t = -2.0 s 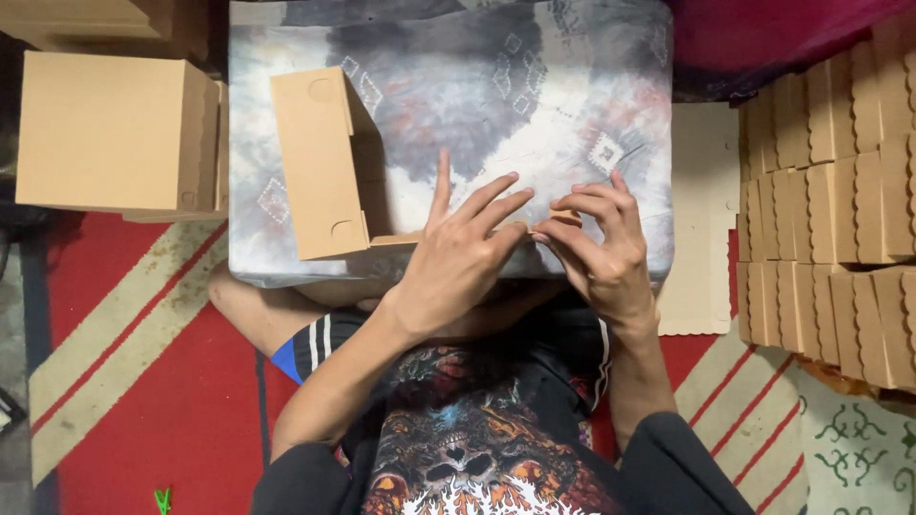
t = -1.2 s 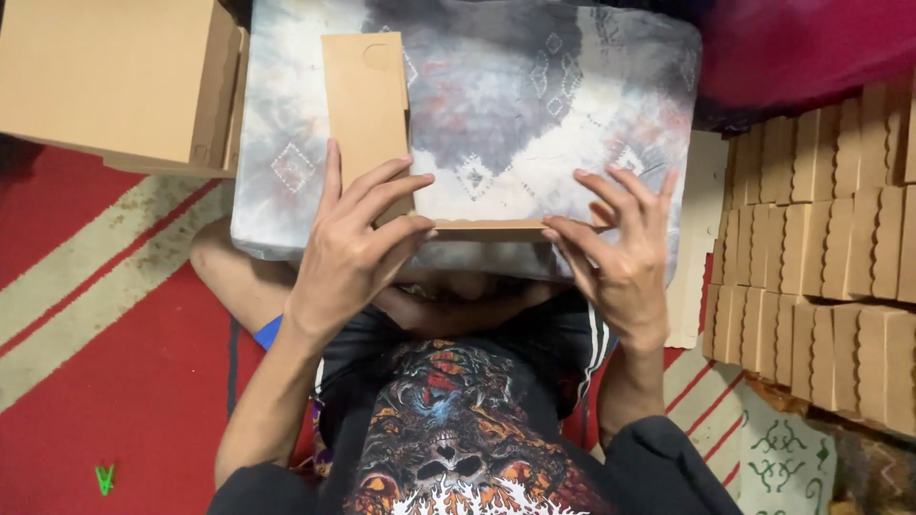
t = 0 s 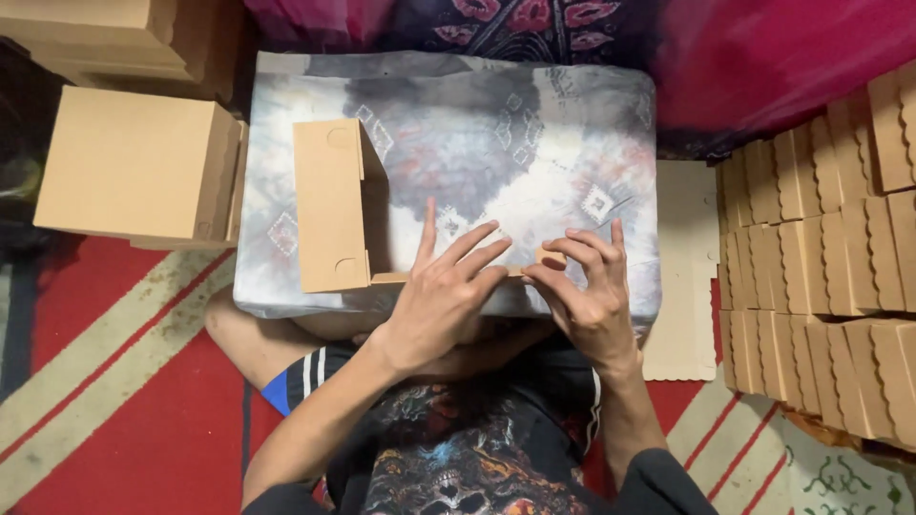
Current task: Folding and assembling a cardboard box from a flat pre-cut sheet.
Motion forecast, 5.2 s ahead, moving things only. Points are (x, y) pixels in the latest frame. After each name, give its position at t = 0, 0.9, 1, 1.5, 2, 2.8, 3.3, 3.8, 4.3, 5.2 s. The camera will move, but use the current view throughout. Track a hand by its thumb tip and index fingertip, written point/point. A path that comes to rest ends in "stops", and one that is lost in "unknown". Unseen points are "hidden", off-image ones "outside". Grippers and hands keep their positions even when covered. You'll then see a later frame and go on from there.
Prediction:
partly folded brown cardboard box with scalloped lid: (352, 229) (327, 218) (322, 215) (318, 218) (354, 225) (328, 215) (323, 217) (397, 189) (421, 204) (407, 201)
left hand: (499, 276)/(503, 269) (359, 277)/(362, 278) (354, 274)/(361, 275) (344, 282)/(344, 283) (525, 265)/(527, 258) (363, 279)/(369, 274) (354, 281)/(360, 279) (445, 248)/(450, 246) (557, 269)/(561, 264) (457, 262)/(459, 262)
right hand: (525, 271)/(526, 266) (458, 262)/(455, 254) (401, 278)/(396, 264) (499, 253)/(491, 247) (525, 262)/(526, 256) (489, 261)/(486, 252) (431, 274)/(427, 264) (578, 273)/(578, 267) (587, 277)/(589, 269) (547, 265)/(549, 258)

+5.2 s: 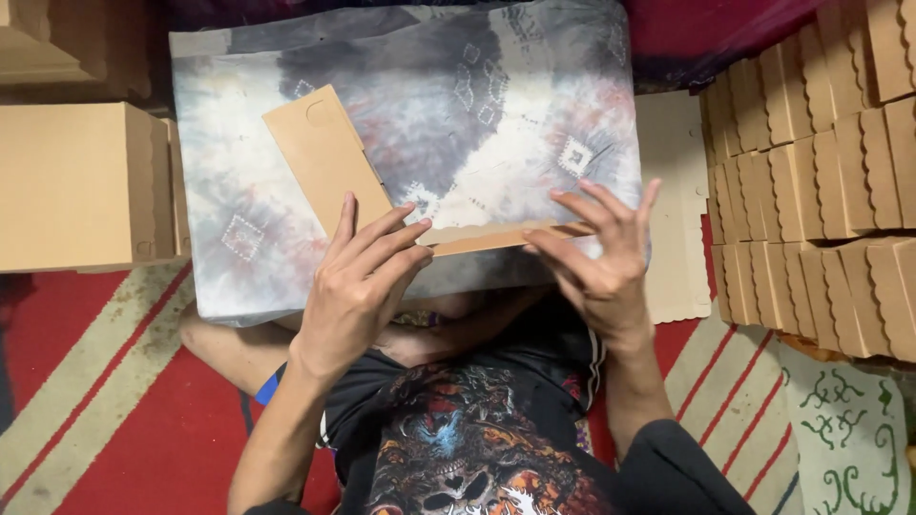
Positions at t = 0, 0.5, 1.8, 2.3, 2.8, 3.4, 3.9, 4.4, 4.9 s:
partly folded brown cardboard box with scalloped lid: (361, 192) (371, 190) (361, 190) (370, 205) (364, 193) (332, 198) (352, 192) (365, 209) (335, 198)
left hand: (426, 254)/(428, 253) (524, 237)/(537, 231) (436, 254)/(435, 252) (563, 247)/(568, 239) (437, 255)/(440, 249) (410, 262)/(409, 260) (434, 252)/(437, 249) (535, 253)/(540, 241) (410, 262)/(410, 255)
right hand: (529, 239)/(531, 232) (579, 242)/(583, 234) (569, 237)/(566, 228) (581, 245)/(584, 236) (587, 240)/(587, 234) (433, 262)/(427, 252) (575, 243)/(576, 235) (575, 244)/(573, 238) (550, 240)/(550, 231)

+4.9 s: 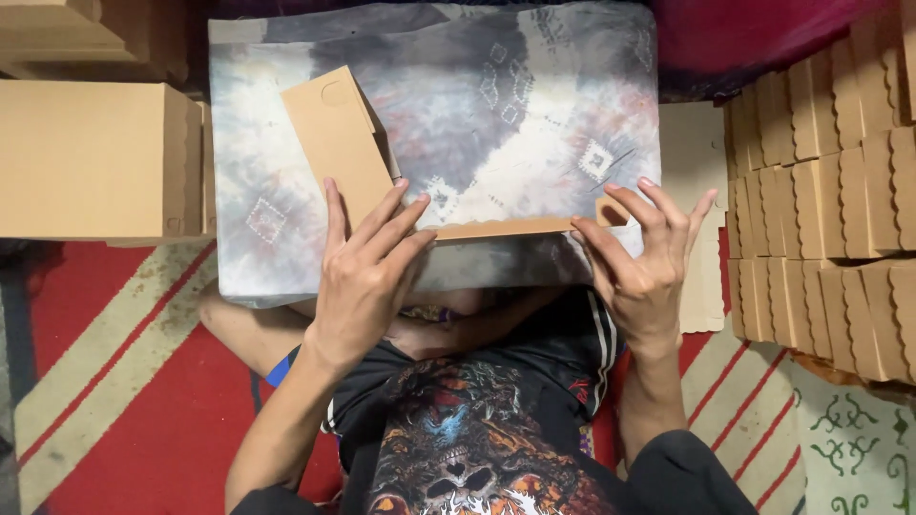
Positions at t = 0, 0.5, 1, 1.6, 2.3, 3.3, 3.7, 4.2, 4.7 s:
partly folded brown cardboard box with scalloped lid: (365, 172) (368, 169) (381, 194) (364, 175) (364, 184) (383, 181) (356, 179) (354, 183) (366, 201)
left hand: (433, 239)/(433, 232) (432, 240)/(431, 236) (571, 242)/(572, 233) (429, 250)/(430, 245) (421, 254)/(420, 252) (454, 252)/(455, 247) (418, 253)/(417, 251) (414, 258)/(412, 257) (552, 252)/(556, 247)
right hand: (572, 228)/(572, 219) (529, 227)/(525, 219) (575, 240)/(576, 231) (577, 235)/(575, 222) (572, 233)/(569, 223) (584, 241)/(583, 232) (500, 240)/(496, 230) (550, 246)/(545, 235) (558, 251)/(556, 243)

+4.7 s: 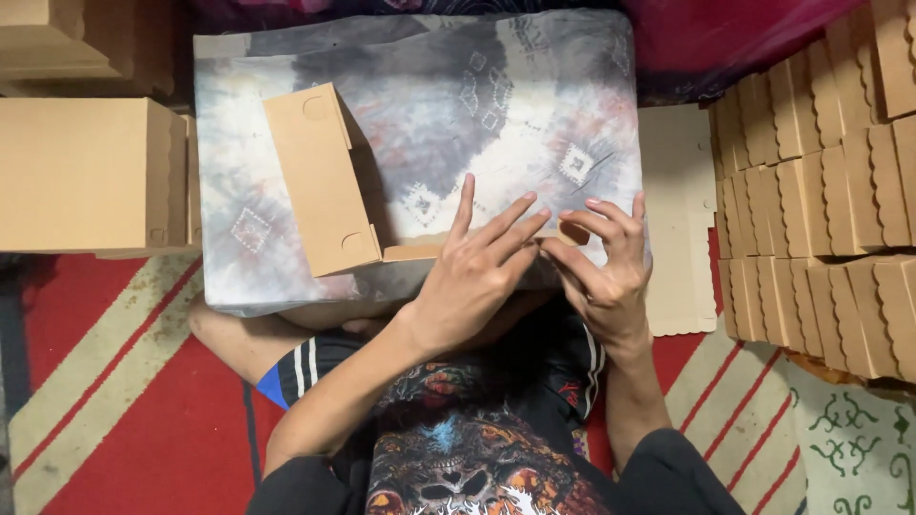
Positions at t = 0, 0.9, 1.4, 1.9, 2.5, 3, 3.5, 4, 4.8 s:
partly folded brown cardboard box with scalloped lid: (349, 203) (333, 195) (323, 191) (375, 166) (394, 162) (397, 162) (398, 169) (446, 147) (448, 152)
left hand: (536, 248)/(539, 243) (391, 264)/(393, 259) (365, 270)/(371, 238) (372, 236)/(395, 222) (393, 277)/(368, 243) (437, 264)/(431, 236) (446, 264)/(449, 251) (377, 225)/(389, 202) (443, 280)/(433, 258)
right hand: (542, 247)/(540, 239) (414, 262)/(406, 249) (530, 242)/(518, 234) (547, 229)/(533, 221) (504, 250)/(498, 229) (514, 248)/(514, 237) (533, 223)/(503, 186) (479, 289)/(480, 268) (526, 244)/(523, 225)

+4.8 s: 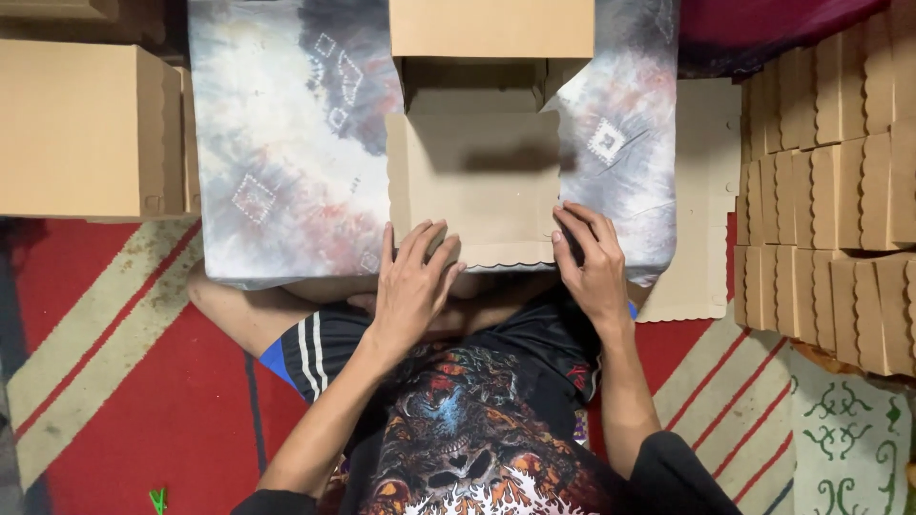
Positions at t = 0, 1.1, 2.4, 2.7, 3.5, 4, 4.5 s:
partly folded brown cardboard box with scalloped lid: (479, 126) (480, 127) (479, 129) (485, 125) (493, 153) (586, 188) (582, 176)
left hand: (465, 263)/(455, 239) (446, 264)/(438, 243) (455, 275)/(427, 236) (497, 294)/(489, 237) (392, 269)/(427, 261) (462, 296)/(432, 244) (438, 261)/(443, 262)
right hand: (556, 230)/(554, 210) (530, 263)/(544, 249) (553, 235)/(566, 224) (547, 230)/(555, 210) (532, 229)/(525, 211) (594, 247)/(571, 233) (563, 234)/(562, 216)

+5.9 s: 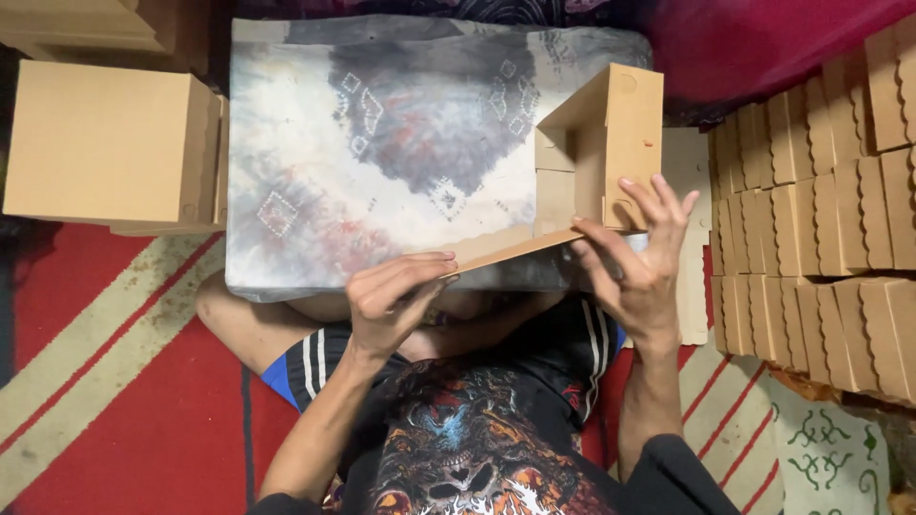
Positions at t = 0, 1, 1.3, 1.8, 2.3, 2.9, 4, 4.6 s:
partly folded brown cardboard box with scalloped lid: (575, 186) (586, 187) (599, 182) (600, 188) (601, 183) (565, 184) (598, 182) (590, 184)
left hand: (449, 269)/(455, 270) (480, 274)/(492, 277) (508, 271)/(516, 274) (499, 266)/(510, 269) (501, 264)/(512, 267) (483, 269)/(491, 267) (496, 262)/(507, 265) (505, 267)/(514, 271)
right hand: (577, 232)/(577, 217) (621, 225)/(614, 220) (537, 266)/(535, 253) (631, 225)/(623, 220) (527, 258)/(522, 253) (560, 238)/(563, 221) (537, 255)/(534, 246) (548, 252)/(543, 240)

